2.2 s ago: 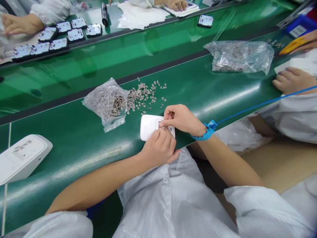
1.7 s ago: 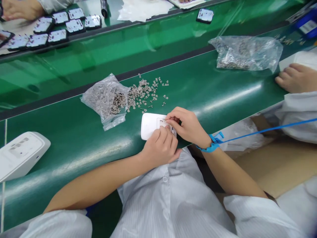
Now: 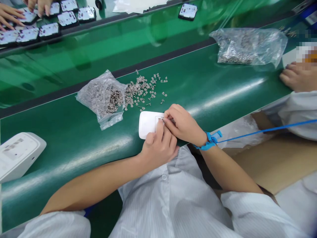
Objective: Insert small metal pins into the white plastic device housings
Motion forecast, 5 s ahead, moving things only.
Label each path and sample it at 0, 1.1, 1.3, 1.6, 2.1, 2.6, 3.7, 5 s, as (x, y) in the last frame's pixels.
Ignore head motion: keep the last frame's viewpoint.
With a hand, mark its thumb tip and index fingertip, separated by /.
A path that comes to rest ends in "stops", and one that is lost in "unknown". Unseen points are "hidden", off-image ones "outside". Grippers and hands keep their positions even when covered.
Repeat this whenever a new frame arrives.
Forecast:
right hand: (165, 118)/(166, 122) (165, 125)/(158, 125) (172, 116)/(166, 115) (164, 96)/(164, 96) (165, 93)/(162, 97) (170, 114)/(165, 115) (158, 119)/(168, 114) (170, 122)/(166, 113)

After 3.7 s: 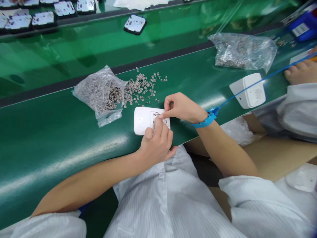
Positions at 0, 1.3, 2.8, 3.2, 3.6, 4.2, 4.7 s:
white plastic device housing: (152, 122) (156, 121) (155, 128) (157, 132) (25, 170) outside hidden
white plastic device housing: (248, 91) (248, 91) (248, 91) (248, 91) (217, 110) (159, 134) (156, 132)
left hand: (175, 143)/(165, 132) (176, 143)/(168, 129) (175, 143)/(164, 127) (169, 143)/(160, 132) (71, 158)/(51, 154) (164, 163)/(160, 147) (175, 151)/(170, 139)
right hand: (157, 117)/(167, 113) (169, 120)/(166, 112) (160, 121)/(155, 111) (164, 116)/(156, 104) (196, 110)/(209, 97) (158, 97)/(153, 102) (165, 123)/(166, 127)

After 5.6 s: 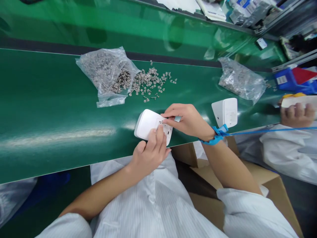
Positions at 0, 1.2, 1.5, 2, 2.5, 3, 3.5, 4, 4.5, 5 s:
white plastic device housing: (154, 128) (154, 128) (154, 127) (156, 128) (154, 127) (153, 127) (152, 126) (152, 126) (152, 126) (139, 134)
left hand: (169, 149)/(166, 134) (168, 143)/(166, 132) (169, 144)/(166, 133) (178, 150)/(173, 139) (170, 145)/(167, 135) (170, 146)/(170, 134) (167, 144)/(169, 137) (167, 142)/(169, 139) (168, 143)/(170, 136) (158, 147)/(156, 139)
right hand: (163, 120)/(161, 120) (174, 81)/(173, 81) (182, 87)/(180, 89) (178, 125)/(172, 125) (176, 124)/(170, 123) (168, 125)/(166, 127) (163, 125)/(166, 119) (168, 121)/(168, 125) (168, 123)/(168, 126) (152, 127)/(154, 126)

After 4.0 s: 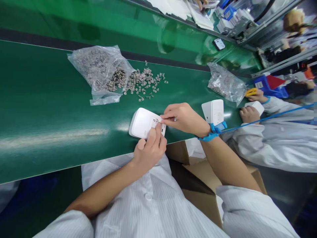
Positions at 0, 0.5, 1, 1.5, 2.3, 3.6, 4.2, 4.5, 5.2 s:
white plastic device housing: (147, 124) (147, 125) (134, 132) (101, 134) outside outside outside outside hidden
white plastic device housing: (213, 112) (213, 112) (213, 112) (213, 112) (144, 128) (144, 120) stops
left hand: (162, 141)/(163, 137) (162, 141)/(164, 134) (153, 146)/(150, 138) (122, 148)/(122, 143) (151, 154)/(153, 141) (165, 140)/(162, 127) (164, 139)/(161, 129) stops
right hand: (162, 119)/(162, 124) (162, 122)/(162, 124) (147, 126)/(149, 125) (128, 127)/(131, 119) (165, 104)/(162, 107) (158, 115)/(156, 117) (157, 115)/(159, 117) (157, 111)/(156, 111) (158, 116)/(155, 111)

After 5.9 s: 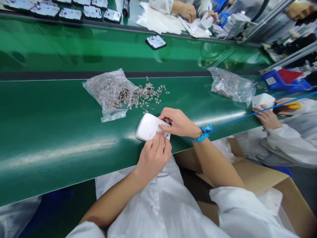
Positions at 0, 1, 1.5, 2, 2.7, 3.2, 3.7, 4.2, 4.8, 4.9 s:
white plastic device housing: (153, 128) (151, 129) (148, 126) (144, 122) (153, 130) (153, 131) (152, 130) (151, 132) (148, 132) (148, 133)
right hand: (160, 126)/(160, 124) (163, 92)/(162, 94) unknown

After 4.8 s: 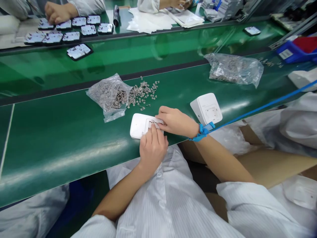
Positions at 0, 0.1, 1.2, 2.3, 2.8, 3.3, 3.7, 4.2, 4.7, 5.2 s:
white plastic device housing: (147, 127) (146, 128) (145, 126) (77, 141) stops
white plastic device housing: (207, 109) (207, 109) (207, 109) (146, 127) (155, 123) (156, 124) (157, 124) stops
left hand: (165, 137)/(161, 126) (164, 137)/(159, 127) (164, 138)/(161, 134) (161, 149)/(159, 137) (175, 140)/(171, 127) (175, 139)/(173, 129) (174, 140)/(173, 130) (174, 139)/(173, 129) (172, 139)/(172, 131) (173, 139)/(173, 128)
right hand: (159, 123)/(161, 123) (158, 123)/(160, 124) (152, 122)/(154, 120) (155, 95)/(154, 97) (165, 113)/(160, 115) (166, 114)/(160, 117) (166, 115)/(162, 113) (166, 115)/(164, 117) (162, 117)/(161, 120) (157, 119)/(164, 115)

